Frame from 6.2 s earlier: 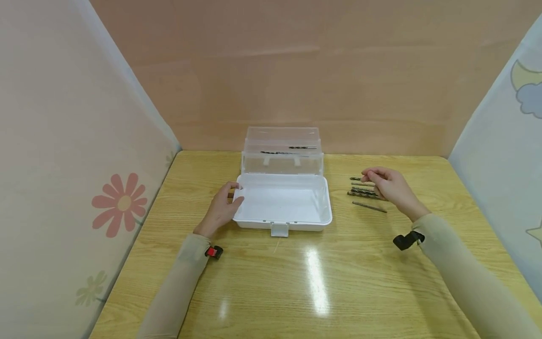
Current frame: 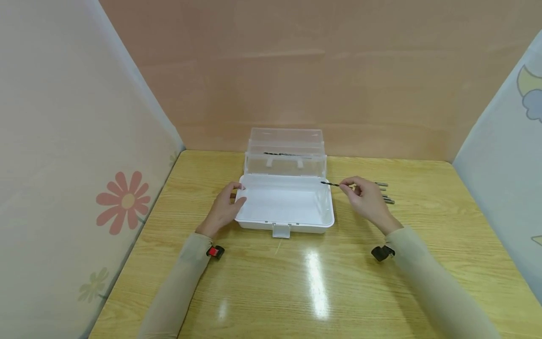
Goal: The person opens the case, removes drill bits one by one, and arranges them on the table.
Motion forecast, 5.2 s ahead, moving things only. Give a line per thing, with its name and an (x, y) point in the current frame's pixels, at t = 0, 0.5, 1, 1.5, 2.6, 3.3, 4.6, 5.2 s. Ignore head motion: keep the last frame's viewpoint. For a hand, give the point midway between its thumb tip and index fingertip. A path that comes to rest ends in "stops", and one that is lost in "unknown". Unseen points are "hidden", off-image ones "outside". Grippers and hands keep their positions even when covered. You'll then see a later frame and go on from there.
short black drill bit: (335, 185) (348, 192) (356, 205) (367, 214) (371, 215) stops
right hand: (346, 187) (360, 195) (369, 207) (379, 215) (384, 219) (384, 217) (353, 174) (323, 154)

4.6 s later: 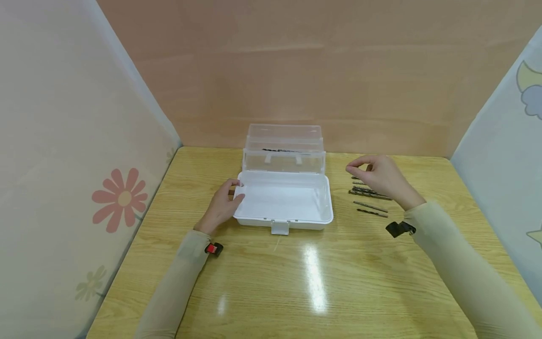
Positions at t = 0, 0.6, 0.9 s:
right hand: (353, 170) (322, 150) (312, 144)

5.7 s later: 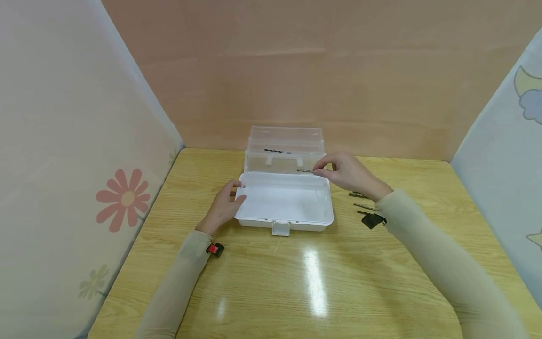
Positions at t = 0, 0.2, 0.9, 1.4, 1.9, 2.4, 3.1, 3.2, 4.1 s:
silver drill bit: (312, 171) (321, 175) (343, 193) (353, 206) (364, 217) (371, 220) stops
right hand: (319, 174) (329, 177) (352, 197) (360, 209) (370, 220) (378, 221) stops

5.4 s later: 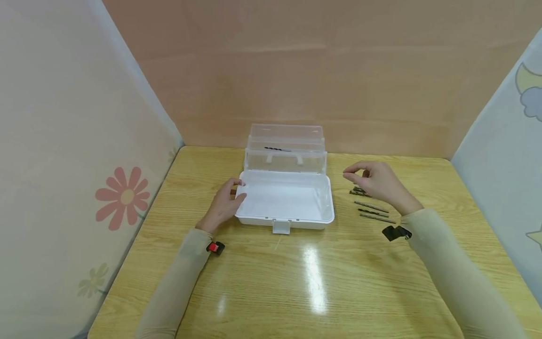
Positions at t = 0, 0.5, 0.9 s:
right hand: (350, 176) (329, 151) (310, 141)

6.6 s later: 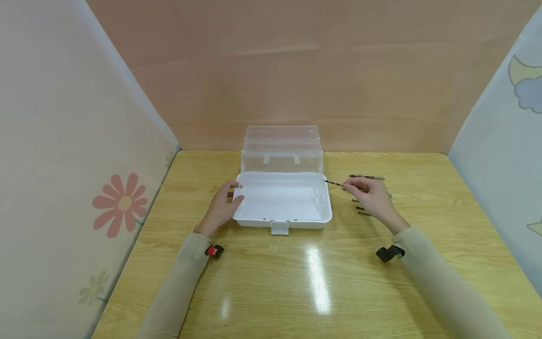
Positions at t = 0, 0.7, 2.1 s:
black drill bit with silver shank: (338, 185) (355, 207) (373, 221)
right hand: (350, 187) (369, 209) (384, 223)

